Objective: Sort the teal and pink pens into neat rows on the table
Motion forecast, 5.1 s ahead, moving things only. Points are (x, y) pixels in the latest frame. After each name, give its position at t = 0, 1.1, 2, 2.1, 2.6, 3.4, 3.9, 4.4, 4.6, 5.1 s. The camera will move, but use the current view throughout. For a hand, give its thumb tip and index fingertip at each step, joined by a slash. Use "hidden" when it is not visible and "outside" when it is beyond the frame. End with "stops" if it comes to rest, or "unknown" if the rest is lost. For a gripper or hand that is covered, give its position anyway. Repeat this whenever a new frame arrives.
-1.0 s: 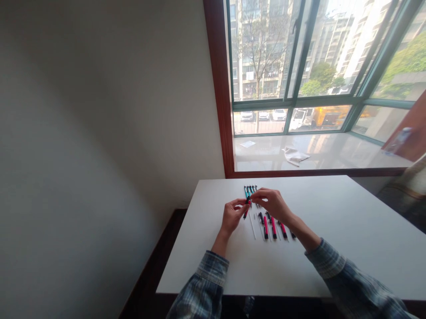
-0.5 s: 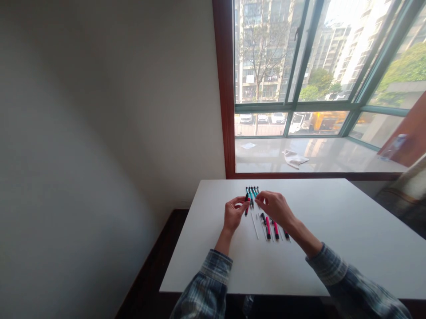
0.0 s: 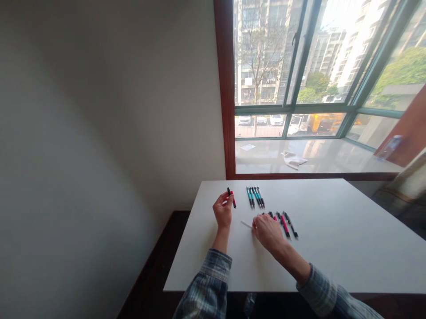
pink pen barrel: (233, 200) (246, 214) (245, 212) (245, 212) (245, 211) (246, 211) (246, 210) (238, 210) stops
black pen grip: (229, 191) (246, 205) (243, 204) (243, 204) (247, 207) (248, 207) (257, 191) (263, 196) (263, 199) (262, 203)
thin white pen refill: (248, 224) (254, 192) (246, 198) (246, 198) hidden hidden hidden (247, 205) (249, 206) (250, 207)
left hand: (233, 195)/(232, 193) (248, 209)/(248, 206) (247, 207)/(246, 204) (247, 207)/(246, 204) (249, 210)/(248, 207) (249, 211)/(249, 208) (249, 211)/(249, 209) (243, 208)/(244, 207) (244, 210)/(246, 208) (245, 211)/(247, 210)
right hand: (258, 227)/(257, 230) (252, 196)/(253, 196) (260, 219)/(259, 216) (259, 217)/(258, 216) (258, 199)/(257, 196) (255, 201)/(254, 195) (256, 195)/(254, 193) (265, 198)/(259, 195) (267, 200)/(266, 199) (265, 204)/(264, 203)

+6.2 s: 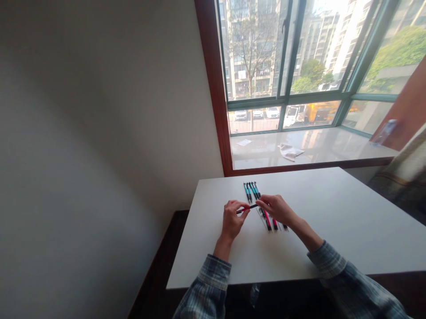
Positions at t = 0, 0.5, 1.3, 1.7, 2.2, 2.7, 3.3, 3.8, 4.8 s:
pink pen barrel: (244, 209) (244, 209) (244, 209) (266, 181) (264, 188) (260, 189) stops
black pen grip: (254, 206) (253, 207) (254, 206) (273, 186) (267, 194) (263, 196) stops
black pen grip: (262, 212) (262, 212) (262, 212) (262, 212) (262, 212) (262, 212) (262, 211) (251, 209) (244, 206)
left hand: (250, 209)/(251, 207) (250, 210)/(251, 208) (250, 209)/(251, 207) (244, 205)/(241, 196) (242, 207)/(243, 200) (241, 207)/(242, 200) (242, 206)/(242, 199) (248, 206)/(248, 204) (247, 207)/(248, 205)
right hand: (257, 204)/(260, 208) (256, 207)/(259, 209) (258, 205)/(257, 204) (276, 188)/(274, 186) (268, 197)/(267, 196) (267, 202)/(265, 200) (266, 215)/(256, 202) (253, 216)/(248, 202) (258, 202)/(256, 202)

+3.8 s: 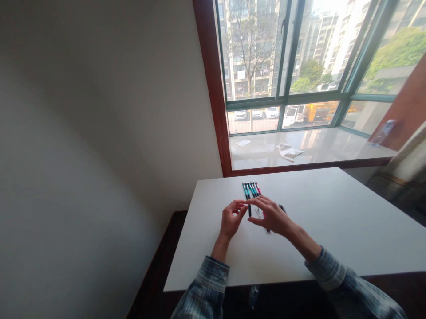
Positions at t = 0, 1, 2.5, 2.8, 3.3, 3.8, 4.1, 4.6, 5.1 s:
pink pen barrel: (266, 223) (266, 223) (266, 223) (266, 223) (266, 223) (266, 223) (266, 223) (267, 221) (250, 220)
black pen grip: (250, 210) (243, 207) (245, 209) (245, 209) (245, 210) (244, 204) (244, 203) (241, 203) hidden
right hand: (251, 217)/(246, 203) (256, 202)/(254, 203) (254, 205)/(254, 209) (253, 208)/(252, 207) (252, 209)/(255, 213) (251, 208)/(253, 213) (251, 215)/(251, 211) (269, 235)/(255, 207) (255, 230)/(244, 202)

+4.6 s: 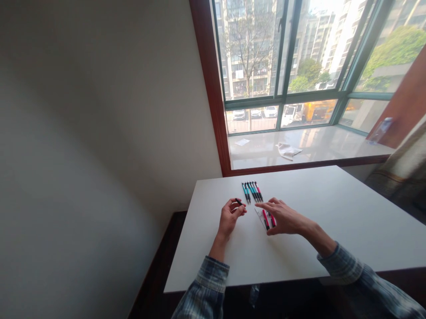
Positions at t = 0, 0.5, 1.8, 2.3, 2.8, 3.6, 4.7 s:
pink pen barrel: (266, 220) (249, 219) (246, 212) (246, 212) (245, 212) (237, 207) (241, 206)
thin white pen refill: (260, 221) (260, 221) (260, 221) (260, 221) (260, 221) (253, 209) (238, 194)
right hand: (268, 234)/(254, 206) (254, 229)/(242, 201) (261, 204)/(260, 204) (250, 200)/(245, 198) (257, 203)/(256, 205) (258, 211)/(254, 209) (261, 212)/(260, 214)

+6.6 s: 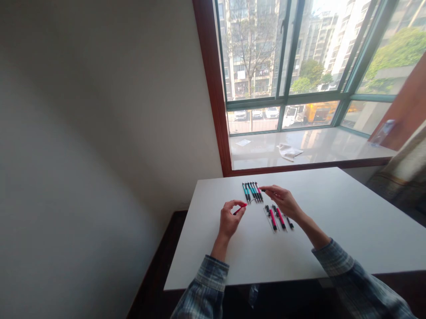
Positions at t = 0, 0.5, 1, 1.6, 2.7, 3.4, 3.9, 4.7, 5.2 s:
pink pen barrel: (240, 209) (241, 209) (241, 209) (242, 209) (244, 210) (246, 208) (247, 209) (247, 209) (269, 177)
black pen grip: (264, 190) (264, 196) (265, 197) (259, 202) (254, 207) (256, 206) (256, 207) (258, 207) (277, 180)
left hand: (244, 208)/(245, 206) (244, 208)/(246, 207) (244, 208)/(246, 207) (246, 209)/(248, 207) (249, 211)/(251, 209) (251, 210)/(253, 209) (252, 210)/(254, 210) (252, 209)/(254, 208) (248, 207)/(246, 199)
right hand: (267, 191)/(261, 188) (265, 199)/(262, 197) (264, 198)/(260, 196) (259, 204)/(255, 202) (257, 206)/(260, 209) (257, 206)/(260, 210) (257, 206)/(263, 216) (262, 208)/(258, 209) (276, 183)/(276, 183)

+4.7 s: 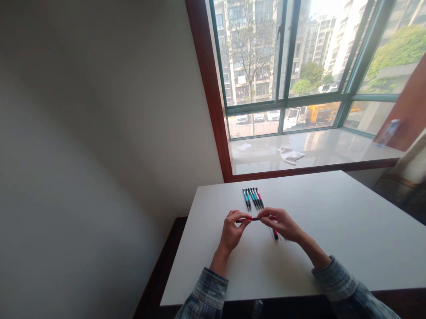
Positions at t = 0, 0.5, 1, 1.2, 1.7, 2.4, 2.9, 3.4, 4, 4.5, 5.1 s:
pink pen barrel: (245, 220) (268, 185) (262, 196) stops
black pen grip: (256, 219) (276, 189) (266, 203) stops
black pen grip: (268, 217) (268, 217) (268, 217) (268, 217) (269, 218) (244, 216) (246, 216) (247, 218) (246, 219) (247, 221) (246, 216)
left hand: (251, 219)/(253, 218) (247, 217)/(245, 209) (244, 217)/(246, 211) (244, 217)/(246, 211) (244, 217)/(247, 213) (249, 218)/(250, 216) (249, 218)/(249, 217) (251, 219)/(250, 217) (251, 220)/(250, 219) (252, 221)/(251, 219) (250, 218)/(248, 213)
right hand: (261, 219)/(257, 219) (277, 191)/(276, 190) (268, 204)/(266, 203) (267, 204)/(265, 204) (272, 225)/(264, 210) (262, 215)/(261, 211) (256, 211)/(254, 210) (254, 215)/(252, 215) (254, 217)/(254, 219) (254, 217)/(259, 226) (253, 223)/(256, 228)

